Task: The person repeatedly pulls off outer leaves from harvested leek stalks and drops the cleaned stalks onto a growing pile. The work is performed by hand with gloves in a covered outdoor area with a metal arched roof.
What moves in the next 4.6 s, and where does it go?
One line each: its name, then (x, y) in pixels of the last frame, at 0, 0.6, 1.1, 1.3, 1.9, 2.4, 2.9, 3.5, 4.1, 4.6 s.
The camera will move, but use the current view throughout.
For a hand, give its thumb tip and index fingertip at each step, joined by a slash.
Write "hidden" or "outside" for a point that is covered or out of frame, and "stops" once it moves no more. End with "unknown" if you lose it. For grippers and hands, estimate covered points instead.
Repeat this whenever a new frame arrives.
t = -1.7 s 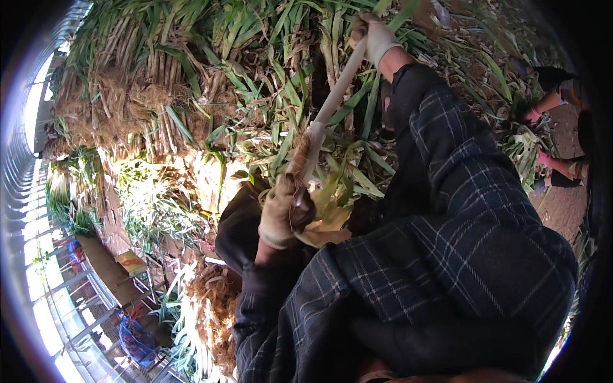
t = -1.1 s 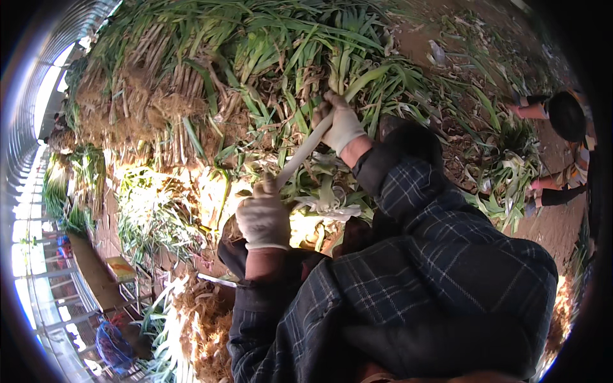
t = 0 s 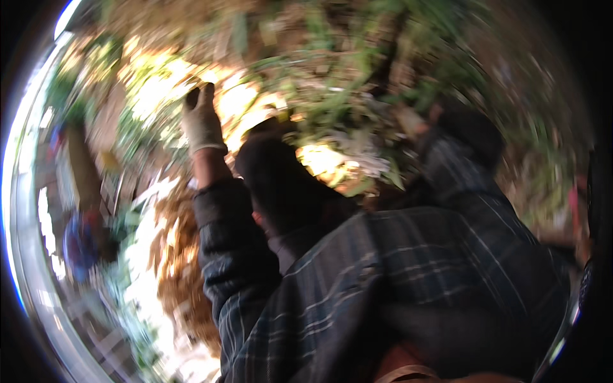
thick leek with green top: hidden (410, 37) (418, 34) (376, 61) (409, 69) (443, 21) (430, 13) (446, 12) outside (449, 10)
left hand: (211, 85)/(203, 87) (351, 75)/(350, 74) (344, 58)/(346, 59) (343, 85)/(346, 84) (395, 112)/(395, 105) (383, 99)/(380, 76) (359, 73)/(343, 79) (367, 70)/(348, 69) (348, 38)/(351, 57) (381, 77)/(374, 96)
right hand: (395, 118)/(392, 116) (386, 121)/(390, 122) (389, 47)/(383, 49) (336, 86)/(327, 91) (444, 75)/(427, 75) (468, 21)/(461, 16) (469, 16)/(460, 7) (477, 11)/(467, 6) (381, 129)/(377, 128) (465, 11)/(457, 6)

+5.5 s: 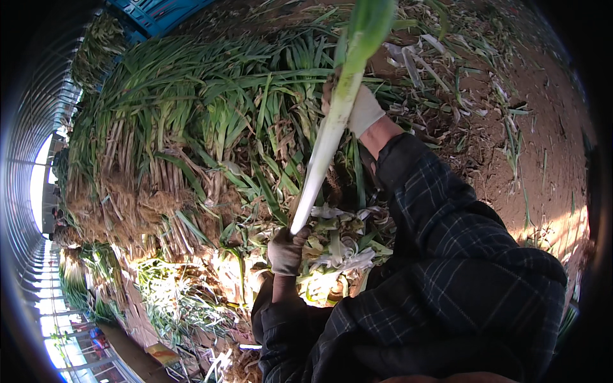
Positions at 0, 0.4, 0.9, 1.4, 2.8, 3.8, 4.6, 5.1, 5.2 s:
thick leek with green top: (337, 115) (330, 115) (313, 114) (310, 113) (314, 114) (299, 136) (330, 152) (381, 129) (378, 126)
outer leek sheath with green leaves: hidden hidden hidden hidden (298, 166) (310, 231) (344, 244) (297, 322) (296, 320)
left hand: (306, 229)/(295, 234) (303, 225)/(296, 231) (297, 221)/(283, 231) (294, 219)/(276, 232) (288, 223)/(272, 231) (295, 227)/(298, 229) (333, 226)/(322, 198) (255, 332)/(261, 317) (253, 327)/(258, 315)
right hand: (344, 76)/(333, 76) (329, 136)/(324, 129) (329, 85)/(326, 81) (329, 74)/(327, 72) (330, 79)/(318, 81) (335, 240)/(335, 236) (327, 98)/(321, 103) (396, 79)/(394, 78) (395, 78)/(393, 78)

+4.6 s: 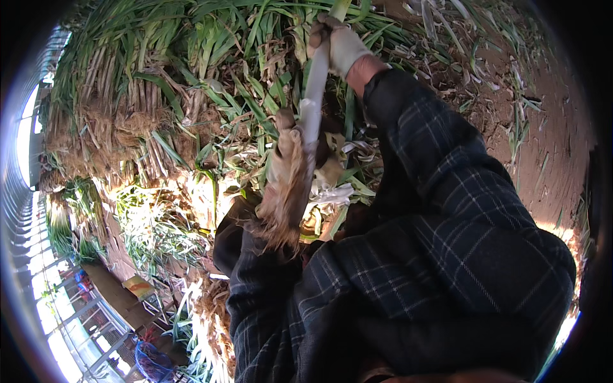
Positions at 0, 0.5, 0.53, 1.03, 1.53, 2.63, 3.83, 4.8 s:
thick leek with green top: (319, 69) (383, 64) (379, 60) (378, 48) (280, 97) hidden hidden hidden
leek with broad green leaves: hidden hidden hidden hidden hidden (289, 72) hidden (266, 111)
outer leek sheath with green leaves: (321, 172) (257, 255) (257, 252) hidden hidden hidden hidden hidden
left hand: (311, 150)/(303, 117) (211, 262)/(218, 245) (210, 256)/(217, 242) outside (247, 190)/(235, 193) (156, 231)/(161, 221) (236, 196)/(239, 191) (276, 162)/(272, 153)
right hand: (326, 15)/(318, 19) (409, 19)/(407, 18) (408, 18)/(406, 17) (413, 10)/(409, 13) (310, 26)/(299, 21) (330, 112)/(323, 113) (260, 141)/(262, 139) (270, 182)/(268, 171)

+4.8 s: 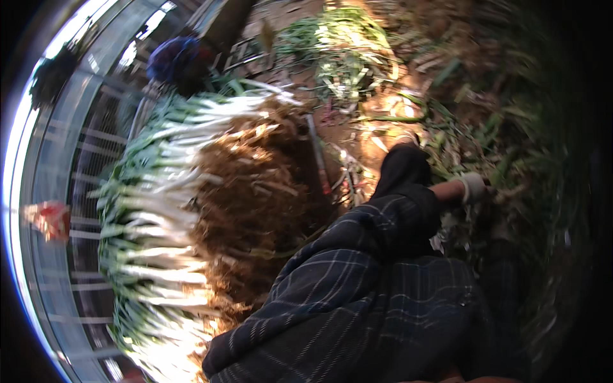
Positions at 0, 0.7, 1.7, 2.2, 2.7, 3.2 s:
leek with broad green leaves: (522, 190) (530, 197) (550, 165) (549, 198) (549, 197) (555, 197)
left hand: (488, 197)/(488, 191) (475, 209)/(481, 207) (506, 169)/(495, 180) (499, 189)/(487, 182) (499, 181)/(488, 170) (503, 194)/(488, 196)
right hand: (474, 193)/(473, 187) (542, 211)/(532, 201) (491, 214)/(488, 213) (562, 213)/(567, 205) (564, 212)/(562, 206) (574, 212)/(573, 202)

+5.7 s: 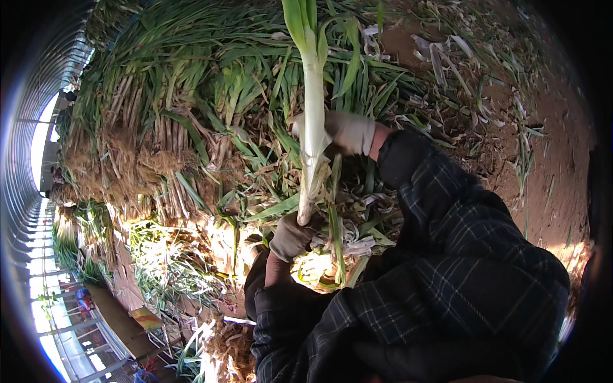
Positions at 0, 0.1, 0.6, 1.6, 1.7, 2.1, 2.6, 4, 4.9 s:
leek with broad green leaves: (314, 105) (320, 105) (335, 105) (293, 100) (295, 100) (317, 106) (320, 109) (397, 114) (168, 348)
pale outer leek sheath: (319, 158) (323, 194) (329, 192) (273, 177) (267, 174) (272, 174) (278, 179) (282, 277) hidden
left hand: (319, 222)/(319, 217) (325, 225)/(323, 219) (326, 217)/(318, 220) (287, 202)/(279, 213) (284, 200)/(275, 212) (288, 201)/(280, 207) (288, 202)/(278, 204) (267, 321)/(266, 314) (197, 338)/(199, 336)
right hand: (314, 143)/(304, 135) (328, 185)/(322, 180) (350, 75)/(333, 74) (333, 199)/(332, 193) (318, 126)/(320, 123) (332, 75)/(317, 70) (354, 67)/(336, 61) (420, 88)/(425, 81) (249, 238)/(231, 218)

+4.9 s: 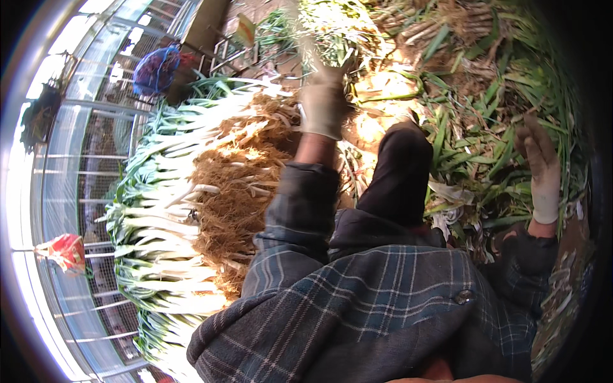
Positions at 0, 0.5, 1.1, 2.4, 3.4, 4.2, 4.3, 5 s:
leek with broad green leaves: (305, 40) (235, 82) hidden hidden hidden hidden hidden hidden
leek with narrow green top: hidden hidden (506, 194) (566, 145) (562, 136) (568, 173) stops
left hand: (344, 75)/(341, 77) (274, 83)/(264, 88) (489, 130)/(487, 128) (506, 167)/(506, 166) (509, 156)/(503, 161) (514, 169)/(502, 182) (503, 169)/(495, 175) (496, 182)/(501, 179)
right hand: (529, 143)/(525, 120) (509, 177)/(504, 171) (492, 192)/(488, 197) (588, 192)/(584, 173) (487, 203)/(486, 203) (581, 185)/(578, 174) (580, 183)/(578, 175) (585, 188)/(582, 175)

